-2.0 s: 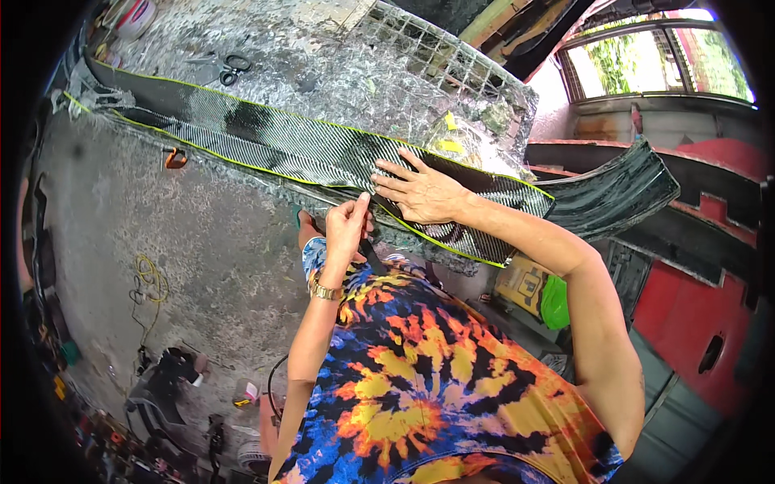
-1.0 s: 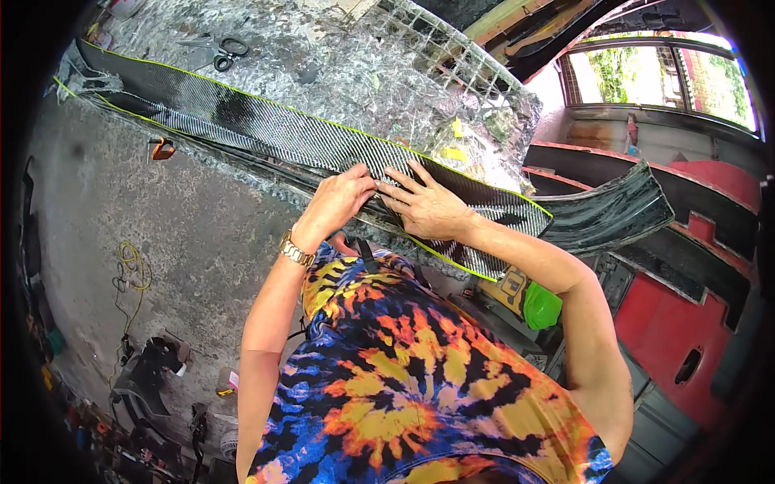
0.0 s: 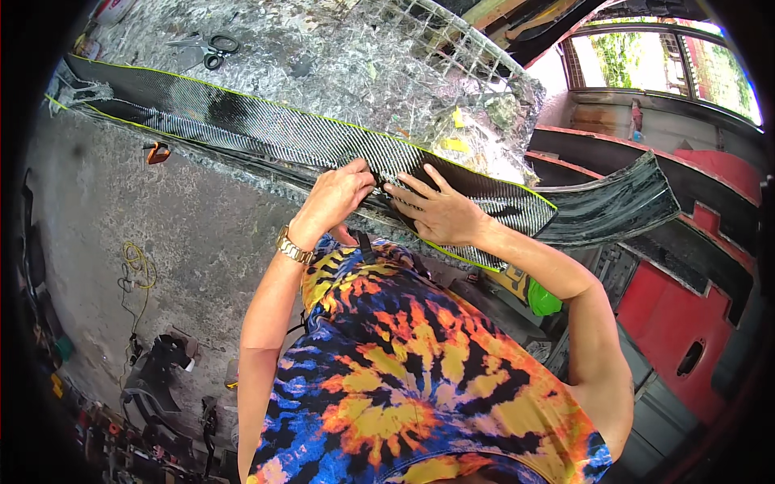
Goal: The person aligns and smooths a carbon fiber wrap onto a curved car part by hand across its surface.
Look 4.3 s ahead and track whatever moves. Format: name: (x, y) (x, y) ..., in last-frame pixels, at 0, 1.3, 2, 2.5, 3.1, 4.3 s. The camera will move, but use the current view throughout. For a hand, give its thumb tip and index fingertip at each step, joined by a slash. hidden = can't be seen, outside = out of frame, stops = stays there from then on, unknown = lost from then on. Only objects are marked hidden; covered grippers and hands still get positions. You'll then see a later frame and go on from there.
left hand: (368, 191)/(368, 185) (358, 182)/(337, 176) (359, 183)/(340, 176) (359, 182)/(333, 173) (351, 178)/(321, 168) (343, 172)/(325, 168)
right hand: (416, 222)/(396, 201) (399, 209)/(371, 189) (404, 208)/(372, 190) (417, 218)/(386, 203) (418, 226)/(395, 209) (375, 231)/(367, 183)

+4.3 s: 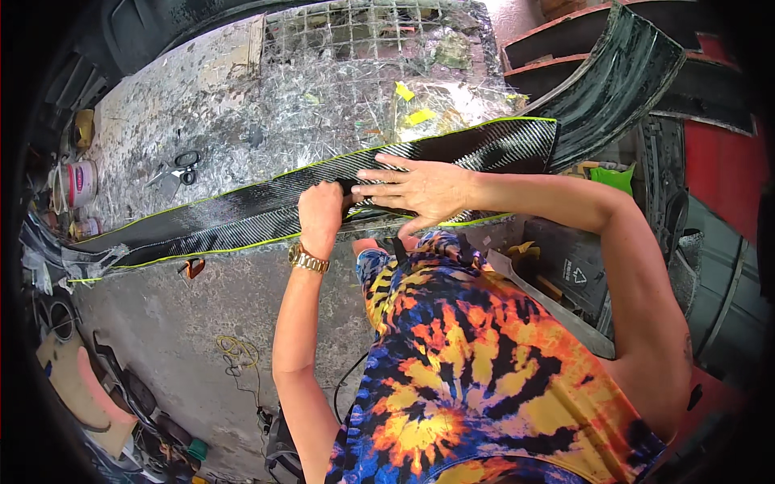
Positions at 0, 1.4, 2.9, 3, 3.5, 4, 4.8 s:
carbon fiber fabric strip with yellow edges: (285, 206) (298, 200) (293, 217) (297, 216) (301, 220) (302, 219) (321, 199)
left hand: (351, 196)/(333, 203) (373, 227)/(378, 207) (372, 248)/(365, 214) (373, 248)/(367, 213) (374, 249)/(376, 215) (382, 248)/(386, 207) (398, 239)/(394, 204)
right hand: (401, 238)/(372, 199) (427, 244)/(392, 207) (423, 231)/(411, 209) (425, 228)/(414, 206) (395, 243)/(383, 210) (400, 244)/(391, 206) (480, 234)/(473, 211)

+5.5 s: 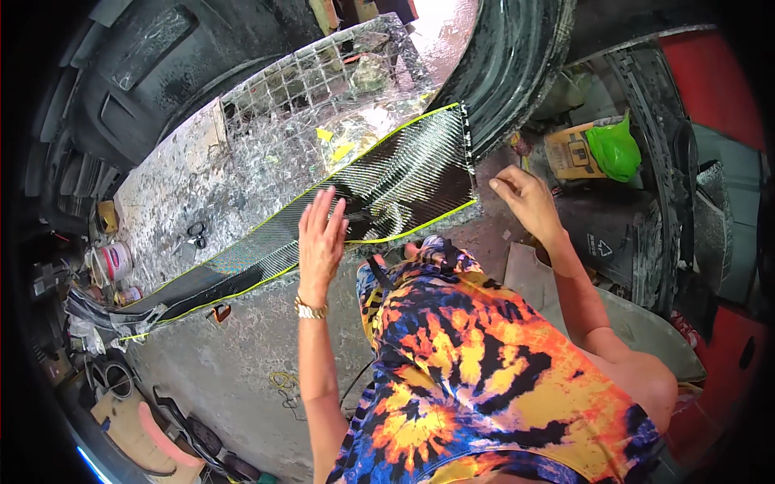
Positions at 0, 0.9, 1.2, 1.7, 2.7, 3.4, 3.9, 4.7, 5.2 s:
carbon fiber fabric strip with yellow edges: (281, 240) (302, 224) (303, 227) (275, 230) (261, 230) (280, 223) (265, 250) (262, 260) (268, 257)
left hand: (345, 221)/(341, 199) (398, 207)/(409, 175) (397, 205)/(408, 173) (376, 245)/(341, 222) (379, 223)/(337, 204) (396, 207)/(362, 181) (380, 214)/(351, 194) (342, 207)/(322, 193) (396, 240)/(370, 202)
right hand: (493, 186)/(498, 182) (486, 181)/(486, 190) (477, 174)/(493, 189) (397, 184)/(412, 195) (374, 167)/(394, 171) (411, 109)/(421, 101) (386, 113)/(396, 108) (388, 125)/(398, 119) (387, 128)/(401, 121)

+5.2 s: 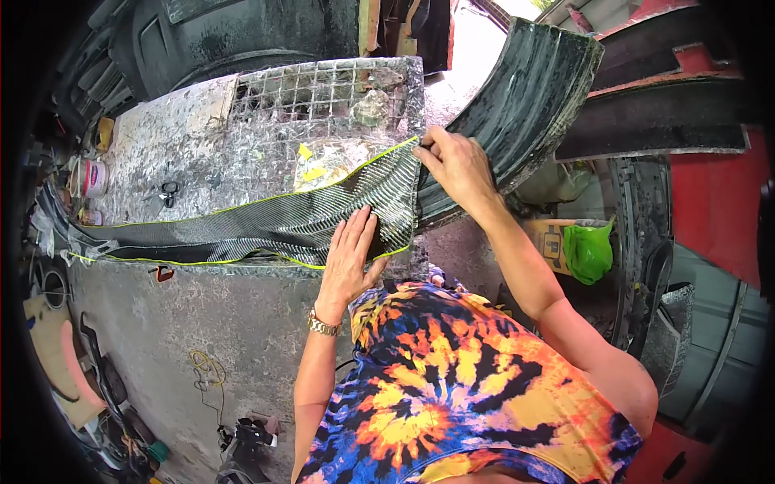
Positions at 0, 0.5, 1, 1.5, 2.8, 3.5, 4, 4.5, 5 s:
left hand: (384, 258)/(374, 214) (382, 253)/(365, 209) (373, 251)/(363, 211) (382, 255)/(367, 209) (367, 186)/(353, 170) (363, 273)/(358, 239) (368, 264)/(367, 237) (350, 204)/(332, 175) (376, 186)/(356, 180)
right hand: (420, 152)/(433, 151) (415, 173)/(426, 175) (409, 182)/(420, 173) (394, 248)/(380, 202) (393, 241)/(390, 210) (414, 259)/(389, 238) (417, 249)/(398, 233) (386, 250)/(367, 215) (388, 245)/(368, 214)

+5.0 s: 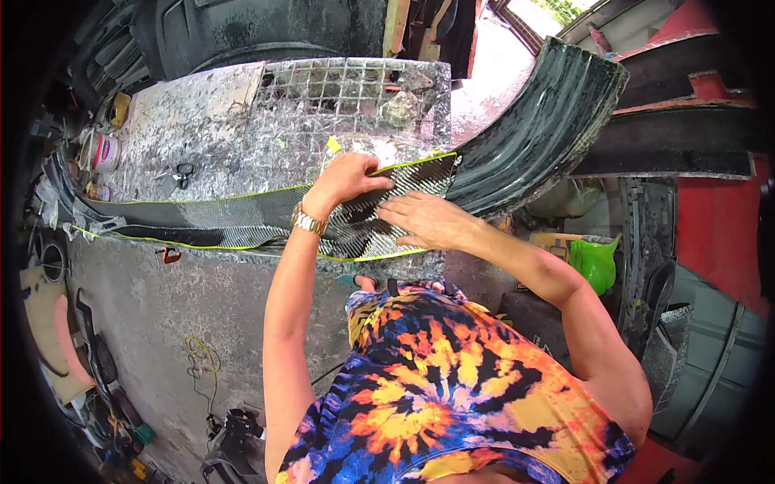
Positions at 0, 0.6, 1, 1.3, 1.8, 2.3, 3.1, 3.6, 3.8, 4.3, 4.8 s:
carbon fiber fabric strip with yellow edges: (266, 218) (280, 219) (283, 217) (263, 217) (266, 210) (271, 211) (279, 214) (271, 215) (264, 219) (243, 213) (243, 213)
left hand: (392, 183)/(372, 176) (380, 276)/(367, 237) (366, 272)/(365, 277) (379, 249)/(403, 257) (373, 240)/(396, 248) (384, 236)/(401, 242) (393, 264)/(381, 247) (399, 254)/(404, 232) (413, 260)/(410, 236) (383, 308)/(373, 307) (358, 336)/(353, 328)
right hand: (399, 243)/(382, 211) (421, 263)/(408, 236) (390, 251)/(360, 220) (387, 263)/(350, 240) (407, 257)/(369, 233) (442, 258)/(403, 227) (437, 233)/(422, 226) (447, 235)/(429, 221) (447, 241)/(432, 222) (393, 347)/(384, 330) (380, 349)/(370, 337)

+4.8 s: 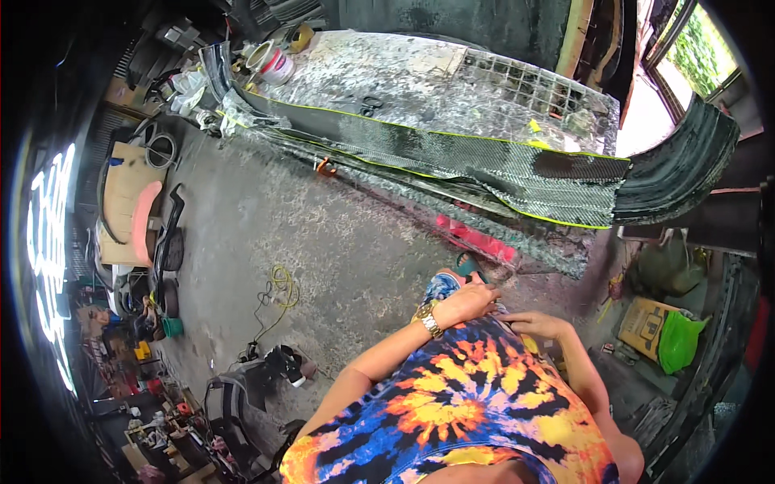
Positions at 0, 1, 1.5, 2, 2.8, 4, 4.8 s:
left hand: (493, 305)/(490, 296) (334, 254)/(334, 257) (345, 247)/(348, 249) (316, 243)/(318, 245) (320, 245)/(324, 244) (247, 145)/(250, 145) (237, 165)/(242, 164)
right hand: (509, 325)/(498, 314) (414, 293)/(415, 291) (440, 305)/(442, 308) (420, 283)/(425, 285) (404, 228)/(405, 230) (253, 156)/(260, 156) (205, 234)/(212, 236)

